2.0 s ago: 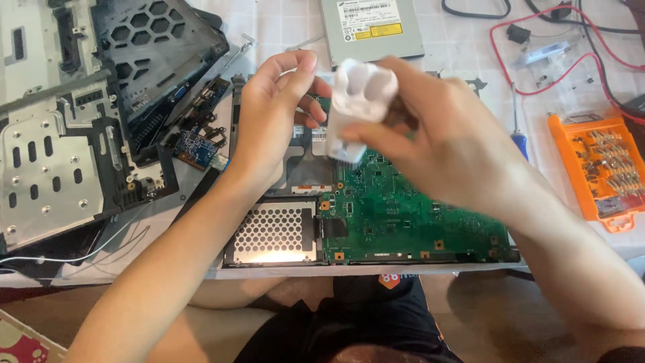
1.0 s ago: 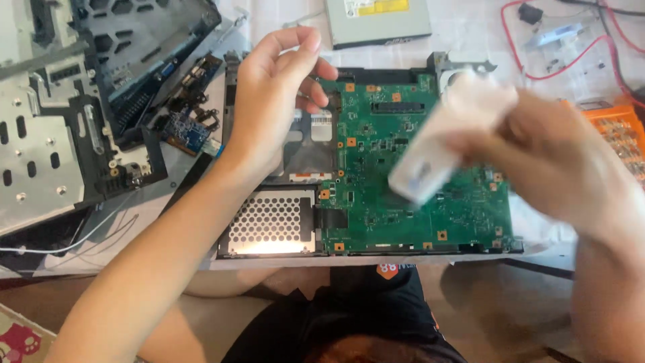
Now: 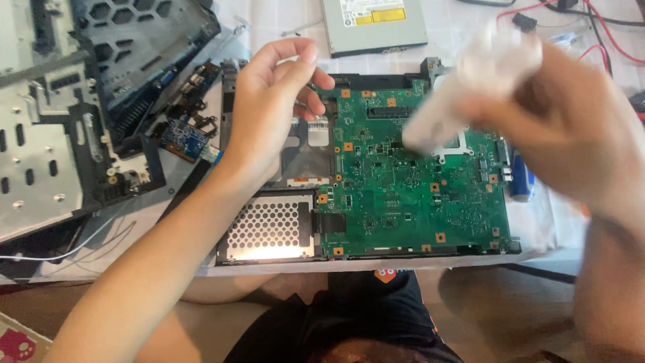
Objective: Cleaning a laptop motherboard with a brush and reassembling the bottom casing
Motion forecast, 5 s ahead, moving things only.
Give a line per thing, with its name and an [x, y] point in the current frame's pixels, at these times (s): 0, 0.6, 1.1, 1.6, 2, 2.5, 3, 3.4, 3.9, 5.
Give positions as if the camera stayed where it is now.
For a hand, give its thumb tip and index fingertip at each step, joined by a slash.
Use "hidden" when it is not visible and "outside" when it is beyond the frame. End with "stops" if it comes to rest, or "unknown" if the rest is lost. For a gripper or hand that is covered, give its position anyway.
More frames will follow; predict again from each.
white cleaning brush: [472, 91] [497, 82] [469, 115] [428, 149] [438, 194] [405, 214] [423, 191] [450, 84] [503, 96] [517, 104]
right hand: [466, 108]/[479, 90] [487, 94]/[490, 72] [449, 138]/[437, 131] [423, 175]/[437, 165] [425, 218]/[430, 174] [402, 239]/[392, 179] [411, 220]/[421, 164] [434, 112]/[447, 113] [497, 120]/[514, 111] [500, 132]/[522, 122]

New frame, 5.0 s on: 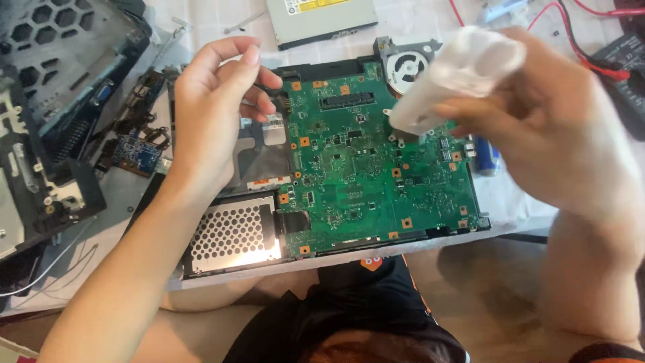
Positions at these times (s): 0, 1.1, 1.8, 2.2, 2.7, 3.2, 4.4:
white cleaning brush: [456, 81] [326, 217] [395, 80] [432, 57] [437, 73] [507, 80] [386, 145]
left hand: [254, 54]/[260, 51] [254, 56]/[261, 55] [253, 54]/[261, 53] [253, 54]/[262, 51] [258, 55]/[265, 55] [296, 88]/[302, 69] [269, 68]/[277, 58]
right hand: [443, 113]/[463, 99] [334, 228]/[309, 184] [364, 103]/[396, 103] [415, 54]/[452, 64] [434, 66]/[465, 49] [563, 55]/[538, 60] [405, 172]/[394, 117]

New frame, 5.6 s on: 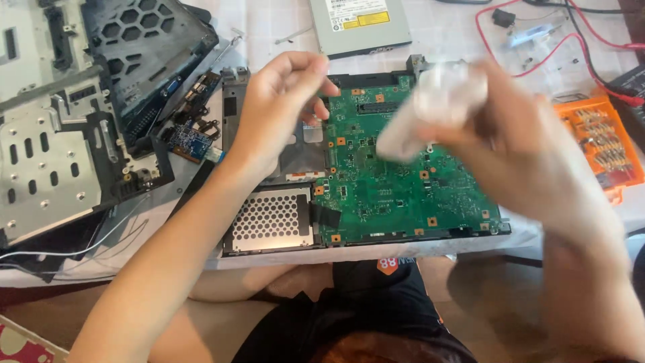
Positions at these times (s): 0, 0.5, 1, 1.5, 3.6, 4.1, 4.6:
white cleaning brush: [431, 111] [554, 117] [533, 133] [514, 147] [553, 292] [580, 169] [602, 70]
left hand: [326, 64]/[328, 70] [382, 182]/[392, 149] [379, 173]/[388, 131] [353, 107]/[351, 73] [335, 65]/[330, 40] [322, 63]/[320, 35] [331, 68]/[328, 44]
right hand: [428, 121]/[445, 112] [554, 146]/[558, 110] unknown

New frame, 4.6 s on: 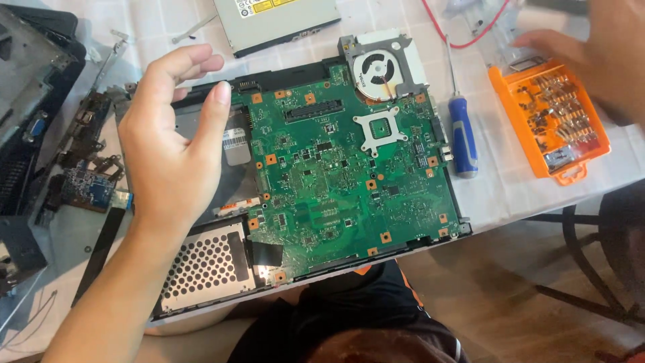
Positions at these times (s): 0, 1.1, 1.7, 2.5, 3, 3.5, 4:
black laptop bottom casing with metal lining: [18, 257] [18, 257] [18, 257] outside hidden [299, 212] [305, 217]
left hand: [219, 87]/[207, 56] [219, 87]/[205, 53] [236, 103]/[236, 84] outside outside outside outside
right hand: [519, 33]/outside [429, 222]/[435, 174] [444, 217]/[437, 172] unknown

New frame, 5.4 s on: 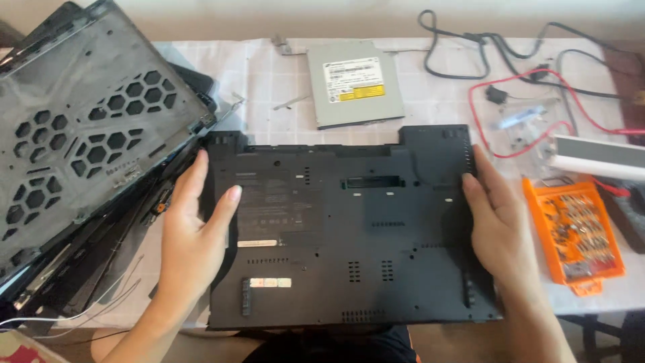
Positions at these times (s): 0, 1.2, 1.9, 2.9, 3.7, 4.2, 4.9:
black laptop bottom casing with metal lining: [348, 232] [348, 229] [355, 230] [334, 234] [286, 274] [297, 278] [351, 240]
left hand: [231, 191]/[201, 153] [252, 139]/[227, 117] [272, 153]/[251, 121] [223, 291]/[200, 249] [218, 342]/[185, 273] [196, 311]/[190, 273] [321, 251]/[311, 197]
right hand: [468, 181]/[477, 147] [449, 184]/[462, 144] [436, 195]/[449, 149] [412, 208]/[413, 169] [266, 344]/[235, 298] [265, 350]/[238, 302] [405, 252]/[395, 211]

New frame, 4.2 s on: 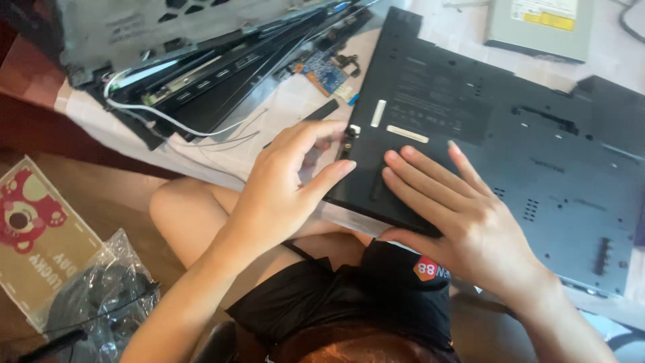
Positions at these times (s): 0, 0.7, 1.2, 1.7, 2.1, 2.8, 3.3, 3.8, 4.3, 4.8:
black laptop bottom casing with metal lining: [494, 156] [508, 160] [522, 150] [525, 148] [526, 140] [503, 149] [516, 155] [521, 154] [502, 158] [481, 162]
left hand: [348, 164]/[347, 126] [475, 159]/[486, 99] [482, 176]/[504, 115] [554, 162]/[575, 81] [549, 166]/[570, 74] [554, 161]/[568, 79] outside outside [552, 169]/[587, 95] [546, 151]/[562, 77]
right hand: [384, 237]/[385, 174] [563, 191]/[566, 146] [564, 189]/[569, 145] [570, 160]/[608, 85] [558, 159]/[595, 87] [556, 290]/[626, 211] [539, 291]/outside [545, 291]/outside [542, 286]/[580, 239] [525, 297]/[558, 258]

